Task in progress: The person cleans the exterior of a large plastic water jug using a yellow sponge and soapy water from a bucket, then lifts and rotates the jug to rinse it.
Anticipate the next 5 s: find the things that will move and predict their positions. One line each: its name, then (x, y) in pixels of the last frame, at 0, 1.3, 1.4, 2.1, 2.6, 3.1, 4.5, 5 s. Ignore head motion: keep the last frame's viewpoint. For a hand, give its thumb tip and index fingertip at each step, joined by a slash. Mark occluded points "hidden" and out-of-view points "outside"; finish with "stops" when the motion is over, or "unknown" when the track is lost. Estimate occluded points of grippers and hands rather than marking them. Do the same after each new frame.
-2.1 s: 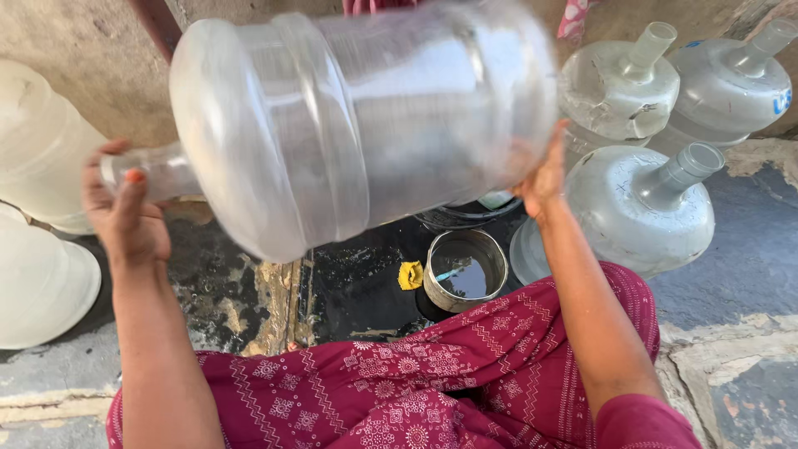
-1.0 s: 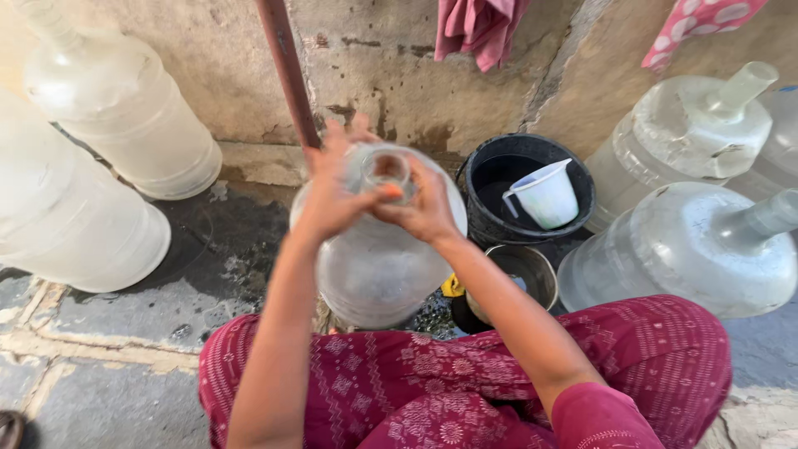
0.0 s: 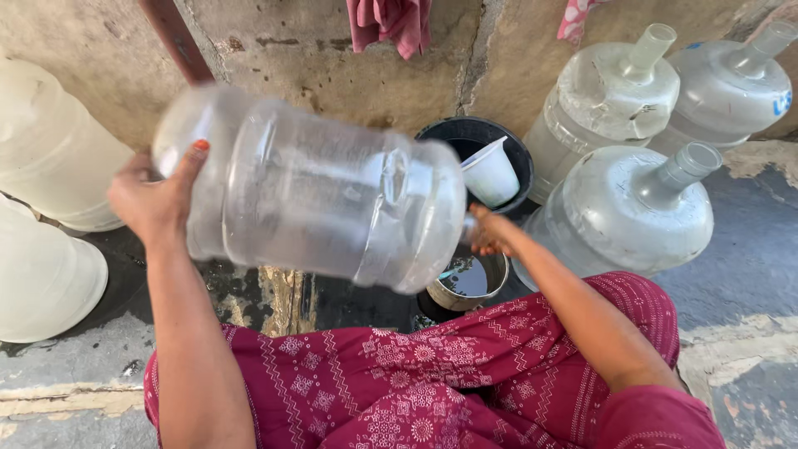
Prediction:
large clear plastic water jug: (312, 190) (337, 105) (352, 120) (356, 116) (370, 198) (327, 111) (371, 220) (362, 121)
left hand: (204, 142)/(167, 151) (136, 203)/(138, 143) (202, 204)/(146, 136) (206, 203)/(180, 142) (255, 178)/(229, 177) (176, 212)/(102, 139) (264, 184)/(226, 197) (246, 197)/(164, 137)
right hand: (473, 205)/(471, 235) (637, 119)/(609, 107) (635, 118)/(603, 112) (580, 125)/(577, 114) (534, 163)/(519, 180) (590, 126)/(566, 109) (524, 174)/(524, 214) (589, 125)/(569, 107)

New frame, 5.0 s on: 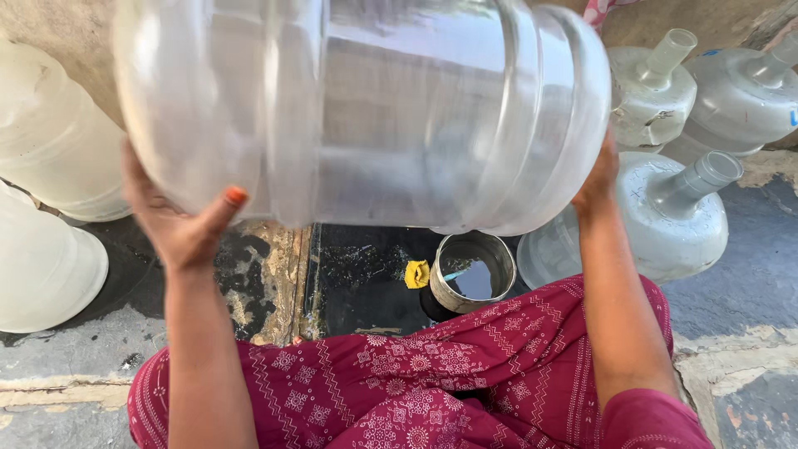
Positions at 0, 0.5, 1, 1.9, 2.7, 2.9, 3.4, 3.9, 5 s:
large clear plastic water jug: (364, 110) (372, 202) (367, 124) (364, 147) (364, 139) (356, 203) (369, 112) (368, 214) (372, 99)
left hand: (240, 191)/(151, 125) (254, 189)/(228, 187) (234, 202)/(191, 139) (237, 193)/(205, 160) (244, 184)/(200, 137) (236, 178)/(217, 179) (204, 222)/(155, 133) (248, 188)/(221, 201) (208, 198)/(172, 134)
right hand: (602, 117)/(580, 98) (531, 147)/(524, 175) (605, 120)/(572, 108) (584, 124)/(555, 129) (576, 131)/(549, 138) (534, 157)/(516, 193) (605, 120)/(581, 101) (531, 155)/(517, 187) (631, 118)/(608, 107)

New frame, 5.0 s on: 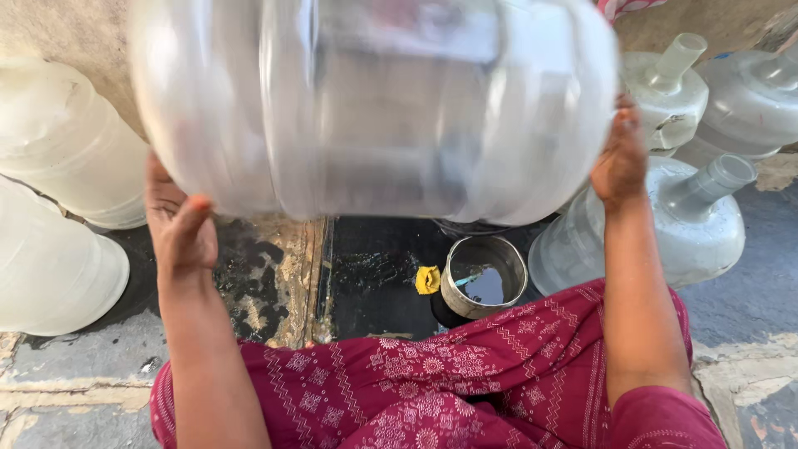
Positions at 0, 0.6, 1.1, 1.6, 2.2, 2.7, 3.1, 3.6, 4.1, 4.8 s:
large clear plastic water jug: (374, 100) (373, 231) (368, 117) (373, 214) (368, 159) (363, 115) (378, 149) (368, 120) (373, 196) (371, 141)
left hand: (218, 197)/(183, 137) (259, 201)/(226, 218) (249, 215)/(178, 145) (260, 192)/(225, 200) (261, 199)/(219, 158) (187, 195)/(187, 150) (256, 195)/(212, 156) (176, 194)/(175, 151) (246, 190)/(232, 187) (232, 203)/(203, 156)
right hand: (630, 113)/(607, 104) (529, 161)/(518, 195) (595, 127)/(572, 117) (535, 156)/(526, 187) (570, 144)/(538, 154) (587, 152)/(569, 142) (588, 138)/(560, 153) (598, 132)/(580, 123) (553, 148)/(526, 176) (601, 127)/(568, 137)

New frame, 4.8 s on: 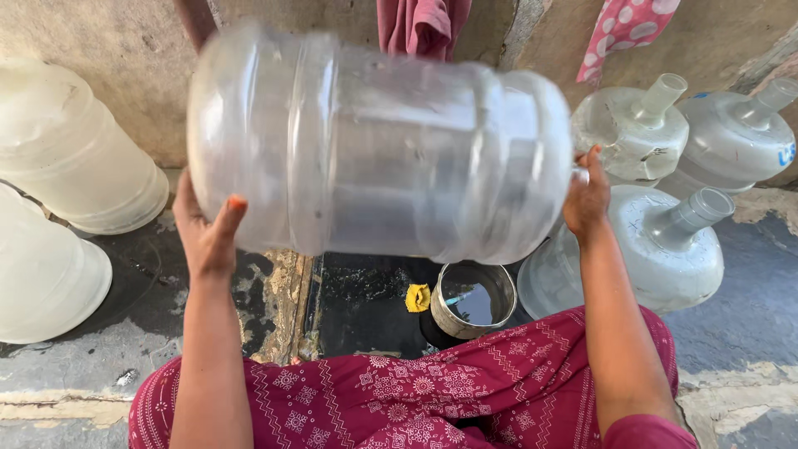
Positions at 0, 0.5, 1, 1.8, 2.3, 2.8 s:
large clear plastic water jug: (379, 150) (368, 165) (377, 198) (363, 151) (368, 171) (373, 176)
left hand: (241, 200)/(212, 153) (232, 207)/(206, 170) (250, 184)/(225, 174) (247, 192)/(194, 152) (245, 211)/(202, 161) (272, 179)/(217, 157)
right hand: (598, 151)/(566, 160) (577, 158)/(556, 160) (578, 157)/(550, 181) (577, 148)/(553, 152) (571, 150)/(558, 158) (542, 175)/(520, 180)

